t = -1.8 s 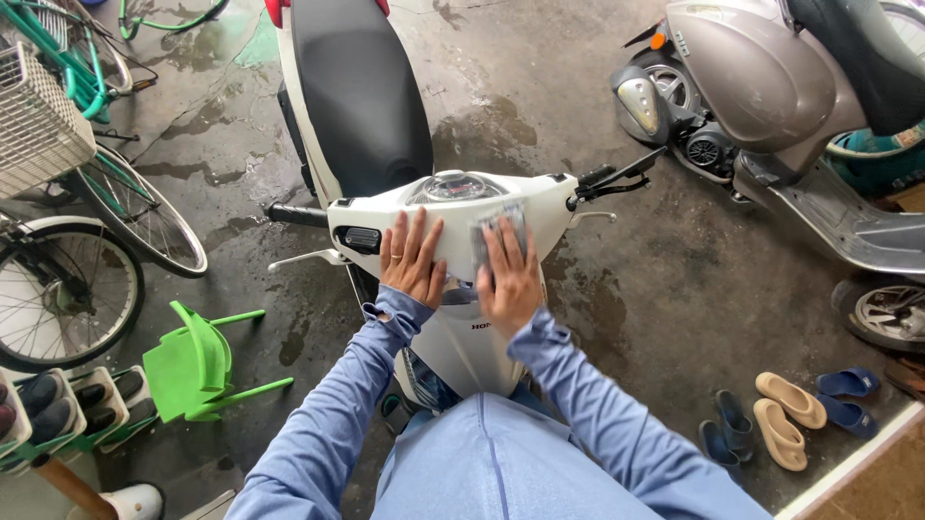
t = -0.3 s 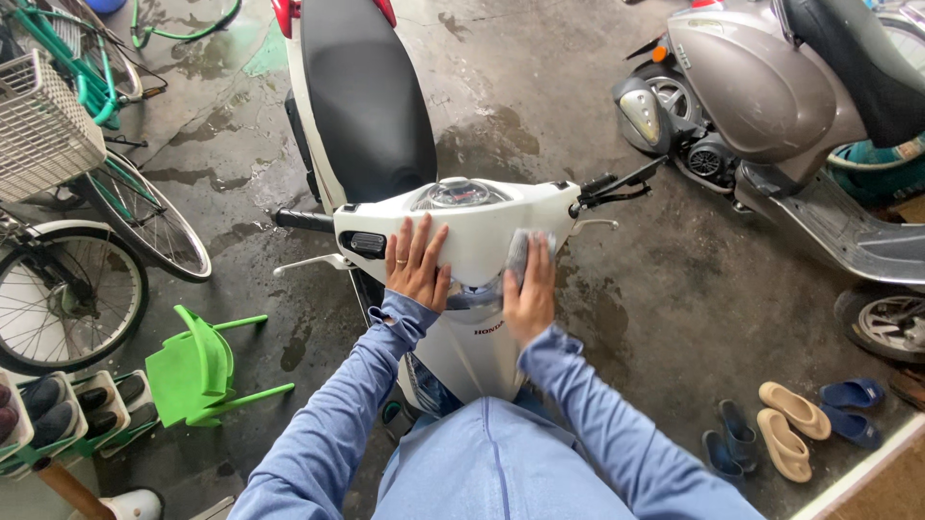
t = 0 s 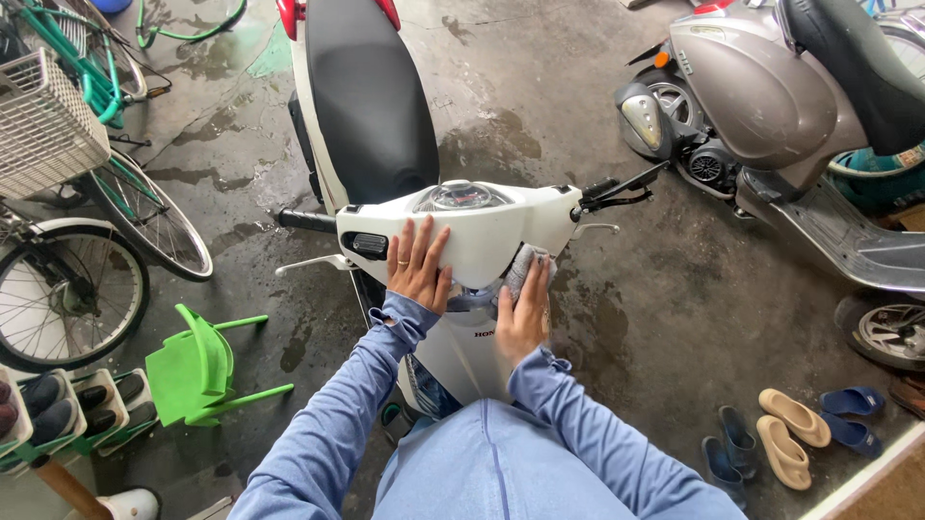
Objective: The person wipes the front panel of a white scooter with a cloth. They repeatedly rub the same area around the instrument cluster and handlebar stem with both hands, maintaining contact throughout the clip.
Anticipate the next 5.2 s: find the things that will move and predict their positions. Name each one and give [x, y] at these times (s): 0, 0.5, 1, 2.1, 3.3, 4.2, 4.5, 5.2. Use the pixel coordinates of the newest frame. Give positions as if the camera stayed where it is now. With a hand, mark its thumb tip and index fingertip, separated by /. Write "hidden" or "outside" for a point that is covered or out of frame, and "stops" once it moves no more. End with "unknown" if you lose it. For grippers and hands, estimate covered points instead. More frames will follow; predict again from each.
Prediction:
gray cloth: [529, 270] [521, 224] [480, 257] [484, 259] [496, 247] [492, 306] [521, 230] [548, 236]
right hand: [505, 289]/[533, 257] [502, 237]/[512, 199] [463, 291]/[455, 255] [467, 290]/[466, 253] [477, 271]/[475, 233] [470, 335]/[473, 307] [498, 245]/[513, 208] [530, 243]/[551, 213]

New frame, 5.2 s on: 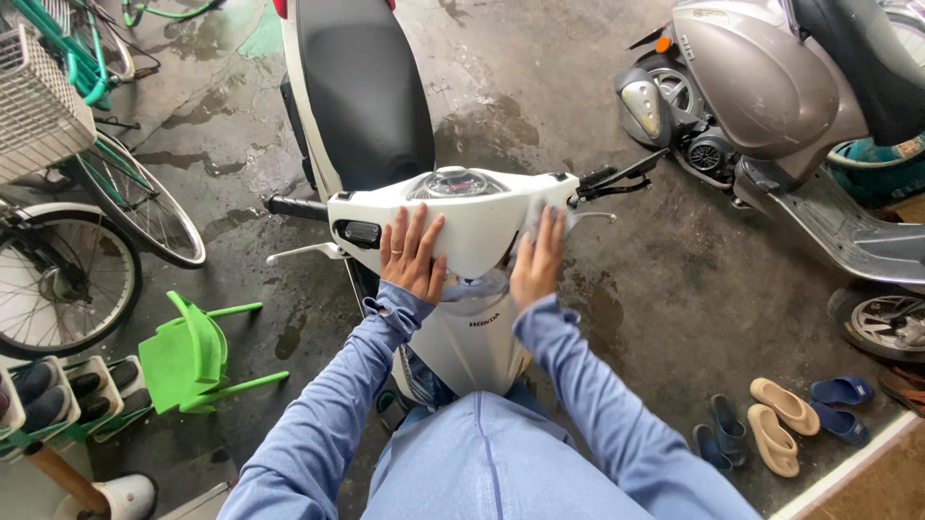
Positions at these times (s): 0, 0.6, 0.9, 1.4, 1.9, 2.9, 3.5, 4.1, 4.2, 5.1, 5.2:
gray cloth: [543, 227] [492, 207] [490, 226] [500, 204] [485, 237] [493, 203] [484, 258] [486, 257] [486, 315] [495, 233] [496, 251]
right hand: [526, 234]/[547, 203] [472, 235]/[468, 195] [471, 257]/[468, 217] [483, 222]/[491, 183] [458, 267]/[459, 226] [471, 221]/[476, 183] [460, 292]/[462, 257] [465, 291]/[468, 255] [463, 335]/[463, 311] [470, 262]/[479, 220] [473, 282]/[482, 241]

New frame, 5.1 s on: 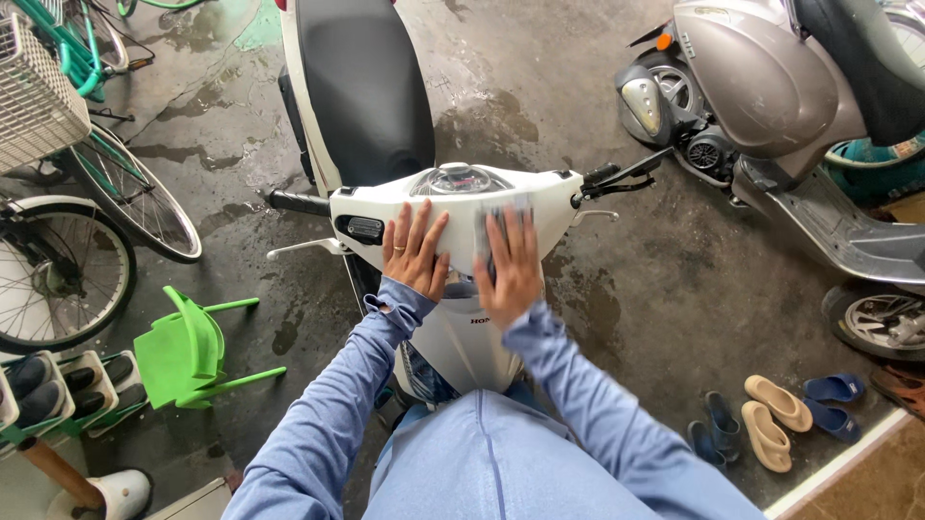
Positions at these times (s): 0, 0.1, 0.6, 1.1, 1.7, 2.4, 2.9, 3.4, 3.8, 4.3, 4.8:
gray cloth: [503, 230] [503, 247] [552, 197] [518, 247] [493, 231] [490, 208] [493, 260] [491, 306] [498, 243] [516, 250] [560, 216]
right hand: [477, 258]/[487, 216] [480, 278]/[489, 237] [532, 210]/[549, 179] [494, 273]/[508, 234] [465, 255]/[463, 215] [471, 228]/[471, 189] [474, 293]/[474, 257] [467, 333]/[469, 306] [474, 276]/[476, 238] [491, 278]/[511, 240] [547, 225]/[573, 201]

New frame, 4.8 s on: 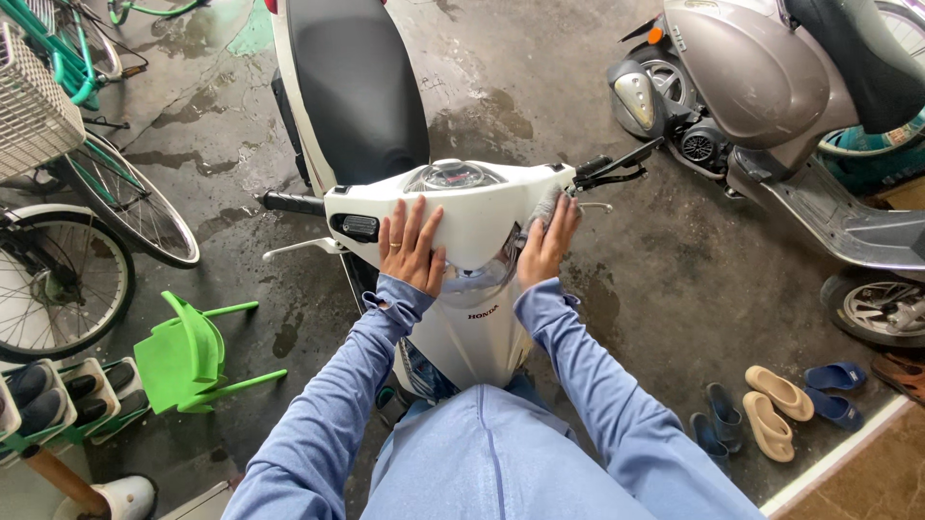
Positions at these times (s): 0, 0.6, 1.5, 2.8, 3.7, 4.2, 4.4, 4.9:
gray cloth: [551, 211] [504, 198] [479, 232] [484, 207] [497, 216] [532, 213] [537, 204] [460, 215]
right hand: [538, 220]/[563, 196] [486, 217]/[491, 178] [461, 264]/[458, 224] [467, 229]/[465, 192] [472, 240]/[474, 201] [508, 231]/[527, 197] [509, 218]/[526, 180] [437, 242]/[437, 204]

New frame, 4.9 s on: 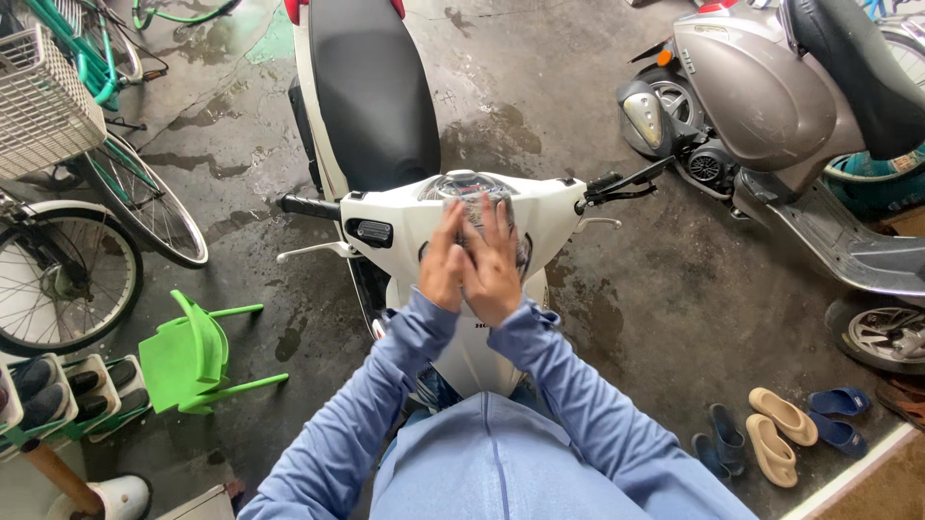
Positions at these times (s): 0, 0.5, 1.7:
gray cloth: [478, 224] [474, 247] [388, 224]
left hand: [458, 247]/[464, 204] [493, 274]/[509, 236] [412, 239]/[415, 215]
right hand: [455, 250]/[456, 213] [515, 239]/[521, 202] [508, 252]/[520, 211]

